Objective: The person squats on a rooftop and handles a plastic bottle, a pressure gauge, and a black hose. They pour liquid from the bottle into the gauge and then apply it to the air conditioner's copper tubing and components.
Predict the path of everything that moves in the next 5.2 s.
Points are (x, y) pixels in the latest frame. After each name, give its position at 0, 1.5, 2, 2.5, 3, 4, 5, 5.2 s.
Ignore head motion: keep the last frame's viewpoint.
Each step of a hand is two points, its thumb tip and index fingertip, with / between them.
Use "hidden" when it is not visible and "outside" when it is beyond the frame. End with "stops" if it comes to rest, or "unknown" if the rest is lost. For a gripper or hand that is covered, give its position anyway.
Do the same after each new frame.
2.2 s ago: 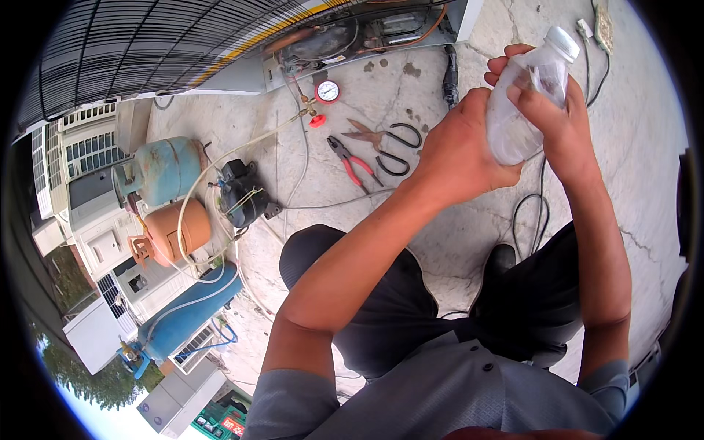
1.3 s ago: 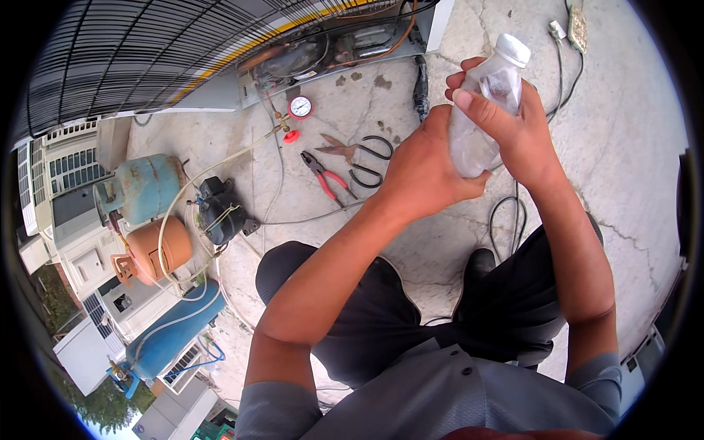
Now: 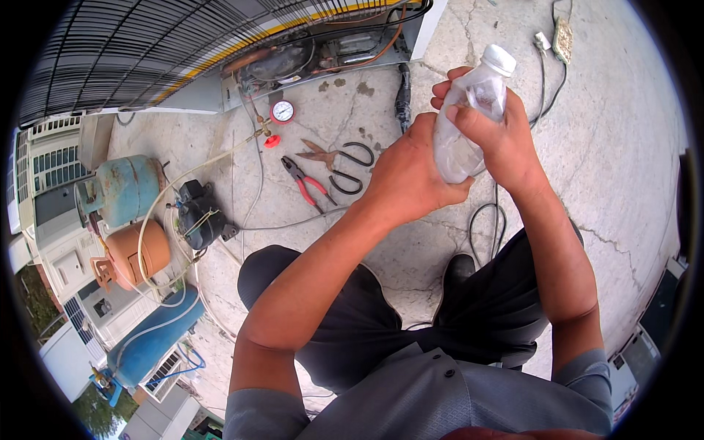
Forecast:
clear plastic bottle with white cap: (471, 117) (470, 116) (471, 116) (470, 115) (471, 115) (460, 114) (561, 145) (554, 172)
left hand: (464, 185)/(433, 129) (466, 184)/(433, 126) (467, 185)/(435, 127) (466, 184)/(434, 127) (465, 183)/(432, 126) (464, 187)/(434, 119) (385, 13)/(392, 15) (399, 11)/(407, 15)
right hand: (456, 108)/(451, 81) (453, 103)/(450, 81) (454, 105)/(451, 81) (454, 105)/(450, 81) (453, 104)/(450, 80) (440, 107)/(442, 94) (561, 132)/(549, 102) (556, 159)/(549, 135)

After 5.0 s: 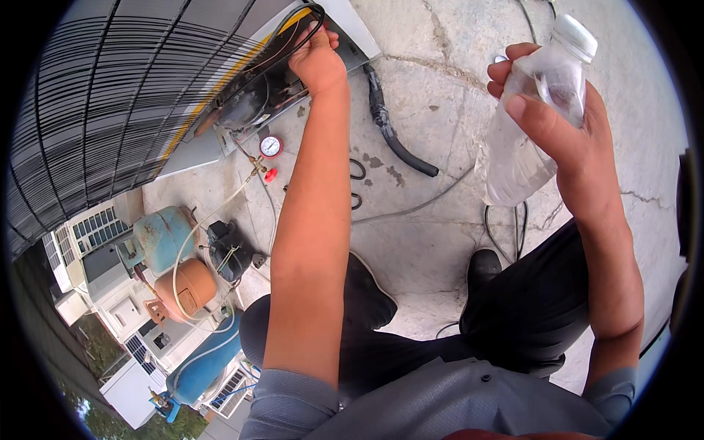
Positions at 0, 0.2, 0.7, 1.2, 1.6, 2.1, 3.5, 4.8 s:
clear plastic bottle with white cap: (536, 119) (544, 154) (510, 163) (497, 167) (503, 185) (492, 197) (514, 182) (525, 186)
left hand: (316, 24)/(325, 21) (326, 17)/(338, 16) (323, 16)/(336, 15) (329, 15)/(339, 19) (336, 10)/(341, 14) (334, 11)/(334, 13) (365, 11)/outside (329, 8)/(337, 5)
right hand: (523, 103)/(510, 59) (538, 137)/(533, 101) (484, 172)/(499, 131) (472, 176)/(488, 131) (481, 195)/(494, 143) (466, 208)/(483, 154) (489, 183)/(502, 136) (484, 185)/(515, 141)

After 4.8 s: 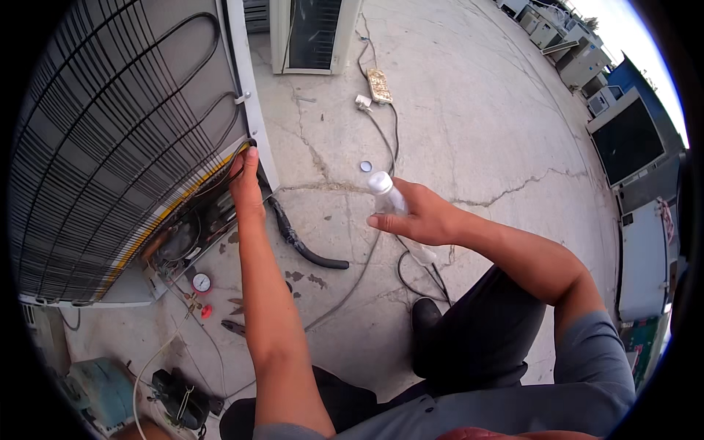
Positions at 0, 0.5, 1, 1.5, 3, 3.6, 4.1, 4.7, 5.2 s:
clear plastic bottle with white cap: (398, 216) (398, 225) (399, 224) (402, 224) (404, 227) (366, 218) (280, 303) (211, 357) (488, 122)
left hand: (243, 158)/(245, 156) (245, 156)/(247, 153) (247, 154)/(249, 147) (248, 152)/(252, 148) (254, 150)/(257, 145) (260, 185)/(253, 181) (303, 354)/(279, 340) (205, 433)/(172, 429) unknown
right hand: (372, 224)/(381, 200) (372, 230)/(383, 206) (376, 228)/(381, 206) (381, 227)/(382, 202) (387, 245)/(378, 209) (365, 231)/(352, 205) (287, 318)/(267, 303) (237, 379)/(201, 340) (571, 196)/(467, 93)

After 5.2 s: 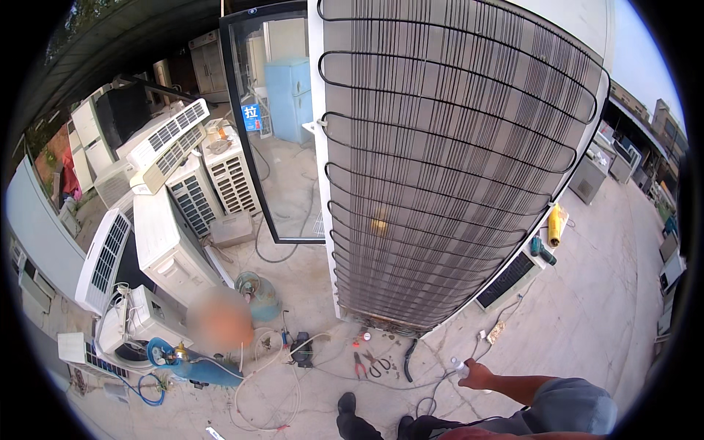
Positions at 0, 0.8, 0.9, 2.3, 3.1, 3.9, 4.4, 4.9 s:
clear plastic bottle with white cap: (460, 370) (495, 415) (493, 420) outside outside outside outside outside
left hand: outside (266, 402)/(269, 401) (265, 398)/(267, 397) (290, 411)/(291, 411) (311, 410)/(310, 408) (500, 257)/(497, 243) (495, 245)/(491, 235) (508, 240)/(493, 240)
right hand: (457, 383)/(466, 365) (487, 415)/(502, 405) (487, 422)/(500, 413) (481, 433)/(494, 431) outside outside/(497, 438) outside outside

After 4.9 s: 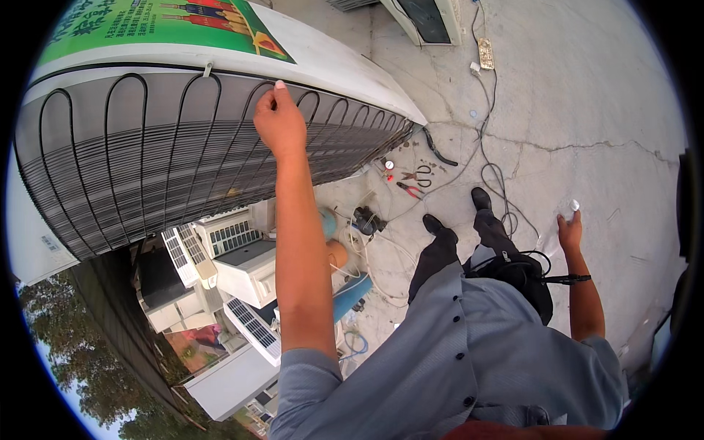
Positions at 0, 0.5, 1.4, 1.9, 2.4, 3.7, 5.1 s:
clear plastic bottle with white cap: (563, 223) (568, 250) (567, 234) (550, 240) (548, 238) (553, 235) (527, 255)
left hand: (280, 86)/(281, 93) (274, 79)/(281, 102) (393, 317)/(396, 320) (379, 298)/(383, 294) (395, 321)/(397, 323) (413, 307)/(414, 305) (390, 303)/(393, 299)
right hand: (561, 216)/(573, 208) (564, 245)/(576, 238) (561, 229)/(575, 219) (542, 240)/(555, 229) (539, 242)/(549, 228) (538, 239)/(547, 229) (522, 260)/(539, 252)

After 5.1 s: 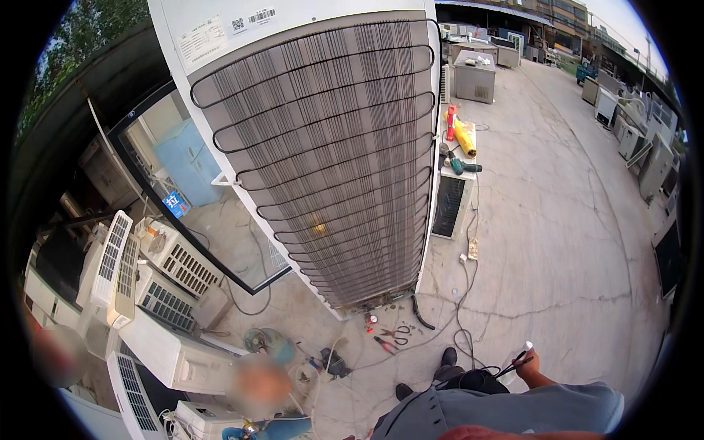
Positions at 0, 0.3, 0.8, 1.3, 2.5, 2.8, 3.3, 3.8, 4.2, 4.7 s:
clear plastic bottle with white cap: (517, 357) (520, 363) (517, 364) (519, 369) (492, 315) (443, 320) (409, 325) (412, 316) (409, 319) (408, 323)
left hand: (353, 436)/(357, 433) (353, 428)/(355, 426) (349, 425)/(348, 424) (346, 435)/(350, 437) (315, 287)/(303, 290) (305, 279)/(292, 278) (310, 285)/(309, 284) (312, 277)/(303, 274) (308, 287)/(303, 283) (332, 310)/(334, 306)
right hand: (514, 362)/(526, 353) (516, 367)/(527, 358) (514, 369)/(526, 361) (515, 373)/(526, 365) (490, 313)/(491, 303) (441, 318)/(443, 310) (406, 324)/(410, 318) (411, 315)/(414, 309) (407, 318)/(411, 311) (406, 322)/(411, 314)

